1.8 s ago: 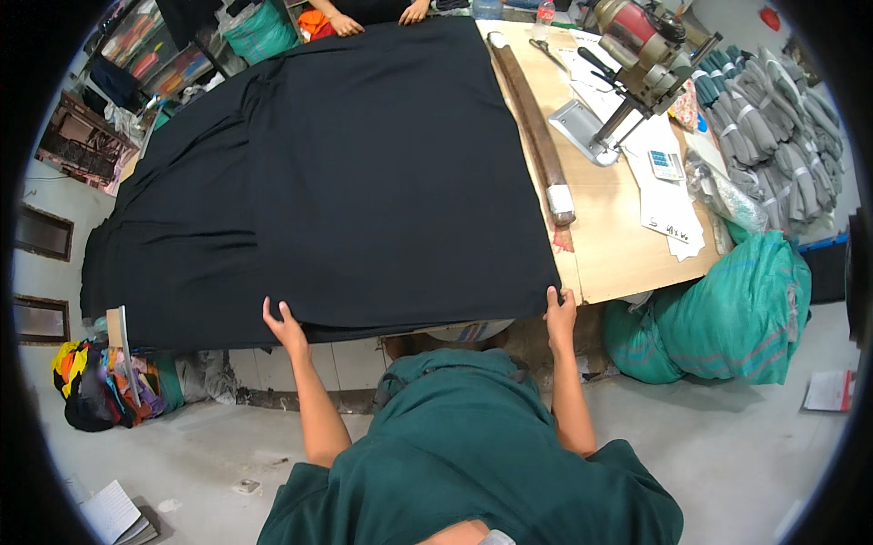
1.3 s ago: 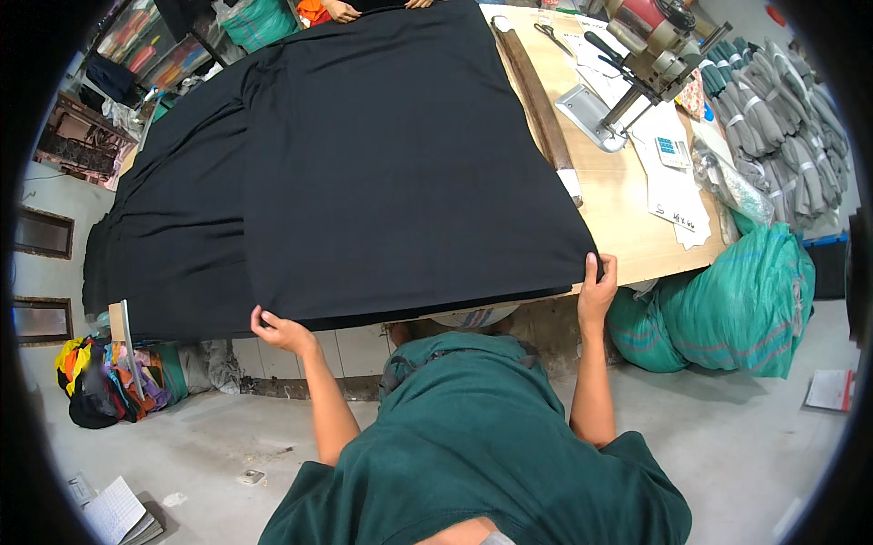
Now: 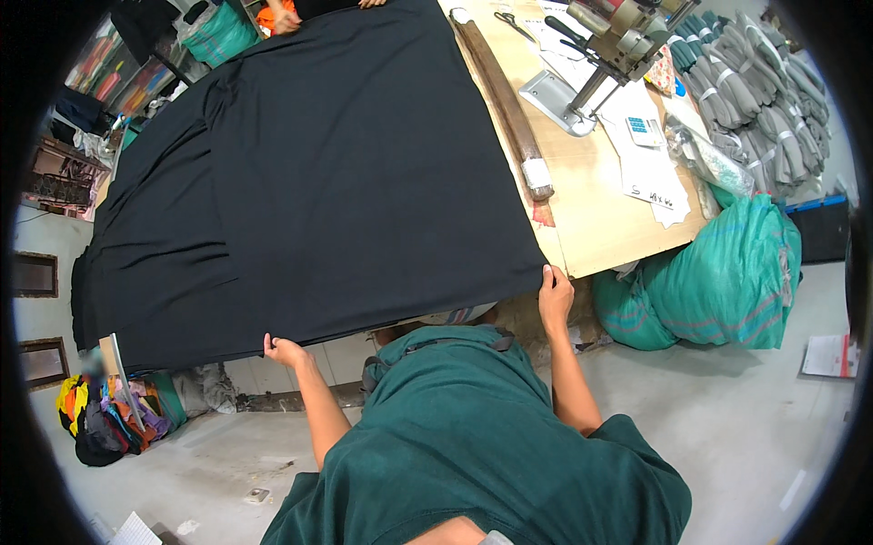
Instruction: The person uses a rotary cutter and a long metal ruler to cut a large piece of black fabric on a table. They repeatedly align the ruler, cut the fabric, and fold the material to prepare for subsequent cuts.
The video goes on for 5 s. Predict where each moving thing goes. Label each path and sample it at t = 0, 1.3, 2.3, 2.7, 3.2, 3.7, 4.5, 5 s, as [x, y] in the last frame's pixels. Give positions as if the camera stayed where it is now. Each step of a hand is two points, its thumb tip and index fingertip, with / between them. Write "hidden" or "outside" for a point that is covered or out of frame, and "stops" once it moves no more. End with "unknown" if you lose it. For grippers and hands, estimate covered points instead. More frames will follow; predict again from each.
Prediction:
large black fabric: [334, 191] [321, 195] [220, 200] [248, 202] [248, 197] [247, 207] [248, 211] [262, 222]
left hand: [274, 341]/[267, 333] [199, 324]/[196, 312] [93, 334]/[88, 324] [197, 337]/[200, 337] [195, 315]/[204, 312] [172, 340]/[180, 331] [180, 331]/[188, 323] [207, 349]/[216, 345]
right hand: [548, 266]/[548, 270] [488, 226]/[488, 229] [369, 245]/[365, 240] [364, 316]/[362, 315] [353, 298]/[371, 297] [362, 292]/[370, 298] [379, 285]/[386, 288] [395, 298]/[400, 306]

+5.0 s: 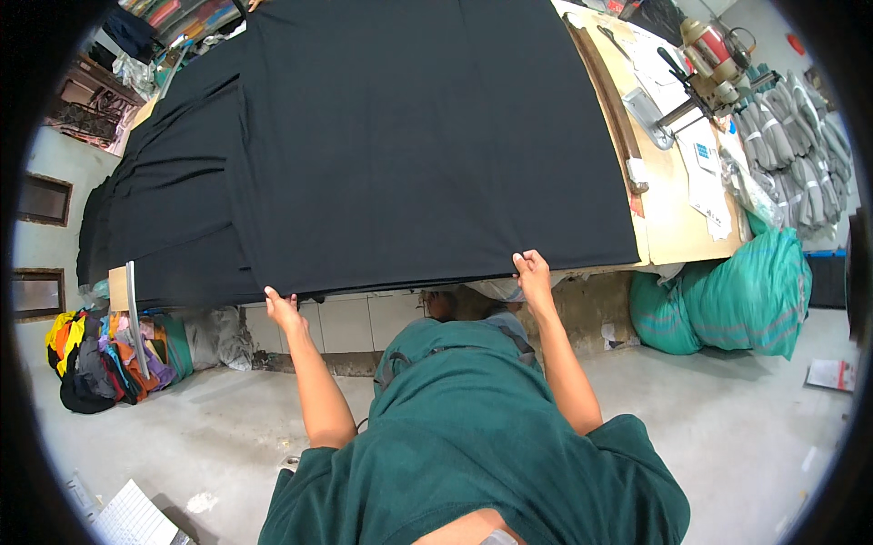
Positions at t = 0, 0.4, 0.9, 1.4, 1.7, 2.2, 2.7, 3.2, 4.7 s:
long brown weight bar with white ends: [611, 98] [611, 98] [611, 98] [611, 98] [611, 98] [611, 100] [604, 83] [495, 57] [436, 63]
left hand: [265, 286]/[271, 284] [257, 282]/[268, 280] [270, 280]/[278, 281] [395, 228]/[386, 214] [414, 260]/[397, 236] [412, 257]/[393, 239] [413, 257]/[393, 242] [417, 254]/[395, 239] [202, 292]/[190, 289]
right hand: [515, 253]/[518, 261] [521, 250]/[522, 254] [514, 258]/[519, 263] [461, 201]/[465, 177] [474, 210]/[478, 184] [626, 186]/[647, 180] [620, 179]/[639, 174] [513, 146]/[542, 147] [251, 279]/[249, 275]

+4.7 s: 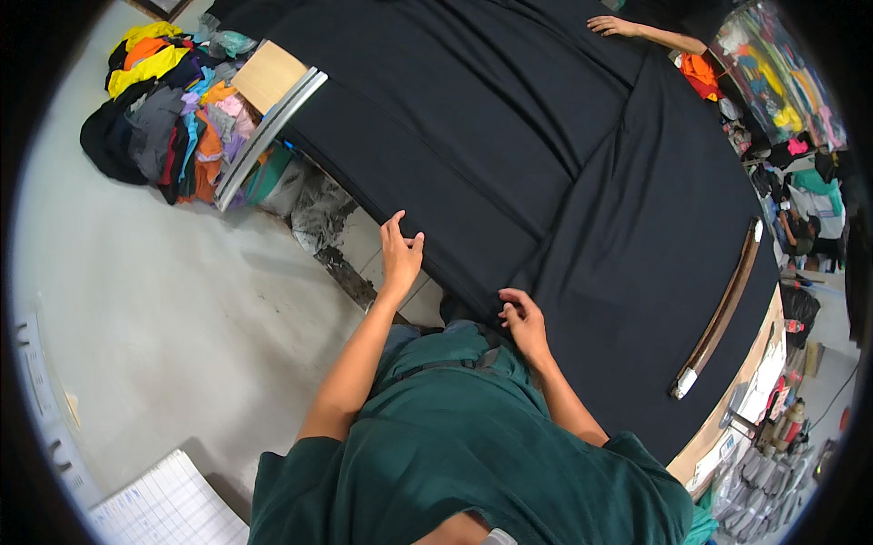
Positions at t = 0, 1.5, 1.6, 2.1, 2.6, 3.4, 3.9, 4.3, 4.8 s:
large black fabric: [546, 177] [521, 136] [520, 135] [535, 122] [496, 107] [457, 78] [491, 115] [472, 109] [451, 93]
left hand: [419, 235]/[403, 213] [393, 88]/[384, 92] [394, 92]/[376, 87] [371, 52]/[373, 66] [234, 38]/[256, 37] [205, 61]/[220, 65] [292, 102]/[278, 101] [295, 97]/[299, 91] [301, 94]/[307, 87]
right hand: [505, 306]/[501, 293] [545, 341]/[538, 346] [542, 342]/[532, 340] [543, 342]/[534, 336] [546, 338]/[540, 337] [530, 329]/[522, 329] [469, 271]/[458, 277] [446, 248]/[426, 252] [449, 254]/[429, 258]

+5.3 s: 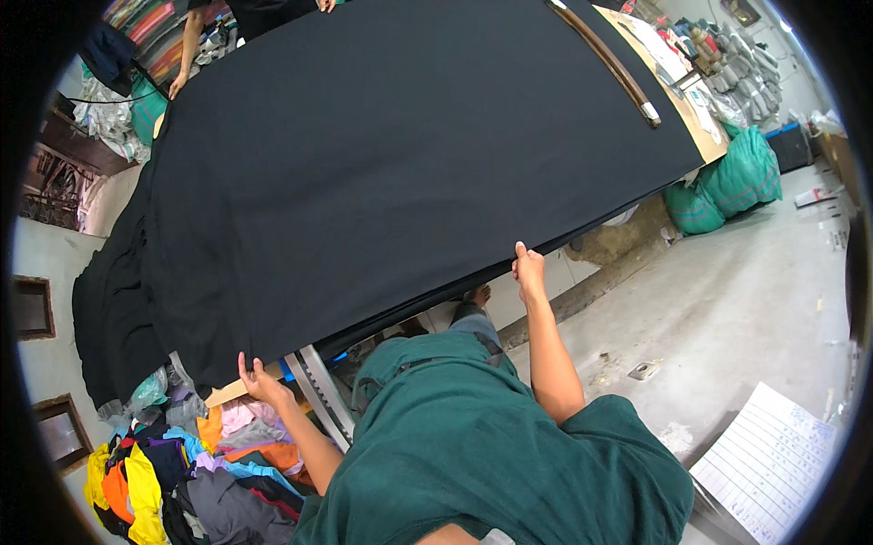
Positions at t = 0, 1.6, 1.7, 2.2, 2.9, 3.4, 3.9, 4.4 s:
large black fabric: [362, 170] [416, 170] [422, 158] [445, 143] [381, 146] stops
left hand: [257, 360]/[242, 353] [339, 277]/[317, 265] [372, 250]/[349, 236] [388, 255]/[362, 246] [387, 259]/[362, 250] [393, 258]/[368, 249] [396, 258]/[371, 250] [406, 263]/[377, 251]
right hand: [519, 241]/[517, 259] [551, 230]/[542, 243] [560, 221]/[553, 234] [560, 236]/[559, 248] [551, 188]/[556, 167] [555, 192]/[558, 171] stops

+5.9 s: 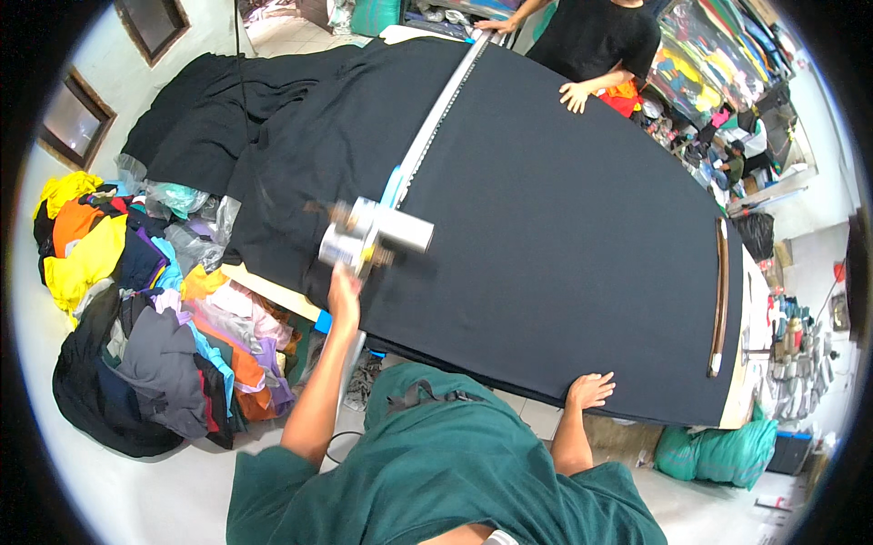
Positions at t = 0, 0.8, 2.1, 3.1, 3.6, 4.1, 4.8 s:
large black fabric: [464, 225] [464, 225] [464, 225] [308, 154] [427, 119] [715, 261] [694, 298]
long metal ruler rail: [416, 157] [416, 157] [390, 210] [395, 190] stops
electric rotary cutter: [374, 232] [505, 4] [505, 4] hidden hidden hidden hidden
left hand: [334, 267]/[349, 271] [374, 315]/[375, 311] [298, 372]/[311, 392] [299, 274]/[301, 286] [240, 81]/[234, 65] [787, 365]/[807, 367] [675, 363]/[663, 361]
right hand: [598, 372]/[614, 369] [569, 352]/[587, 344] [420, 251]/[429, 229] [562, 385]/[579, 374] [588, 391]/[585, 382] [654, 461]/[656, 454] [701, 373]/[713, 369]

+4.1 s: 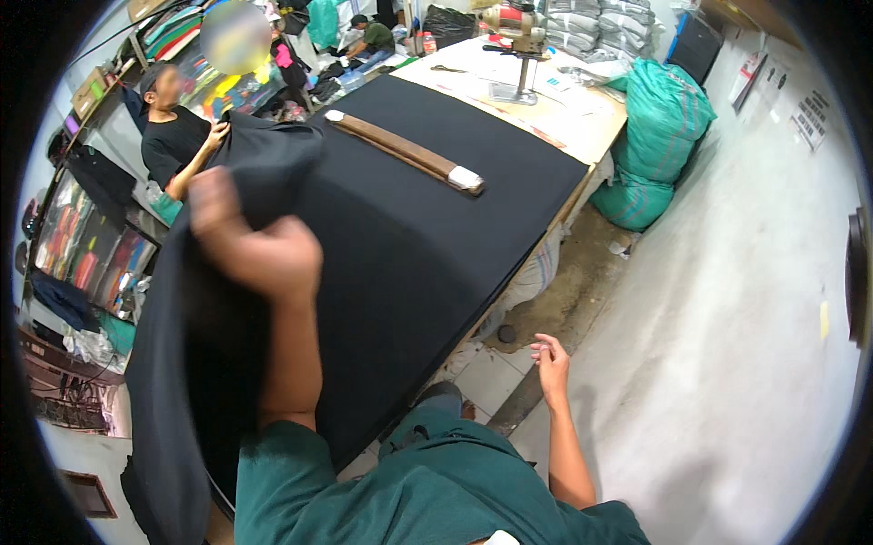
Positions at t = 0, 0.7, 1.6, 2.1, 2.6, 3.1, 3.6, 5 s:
large black fabric: [205, 286] [286, 283] [407, 115] [423, 125] [404, 169] [422, 162] [417, 171] [435, 194]
long brown weight bar with white ends: [405, 150] [405, 150] [480, 95] [510, 44] stops
left hand: [250, 205]/[212, 165] [397, 287]/[400, 294] [463, 180]/[483, 202] [553, 117]/[557, 144] [515, 123]/[515, 135] [424, 233]/[421, 235] [425, 283]/[436, 288] [432, 339]/[434, 344]
right hand: [543, 345]/[537, 336] [476, 209]/[483, 183] [530, 142]/[532, 128] [521, 128]/[530, 153] [543, 92]/[527, 97] [545, 90]/[531, 96] [566, 177]/[568, 168] [575, 164]/[577, 168]

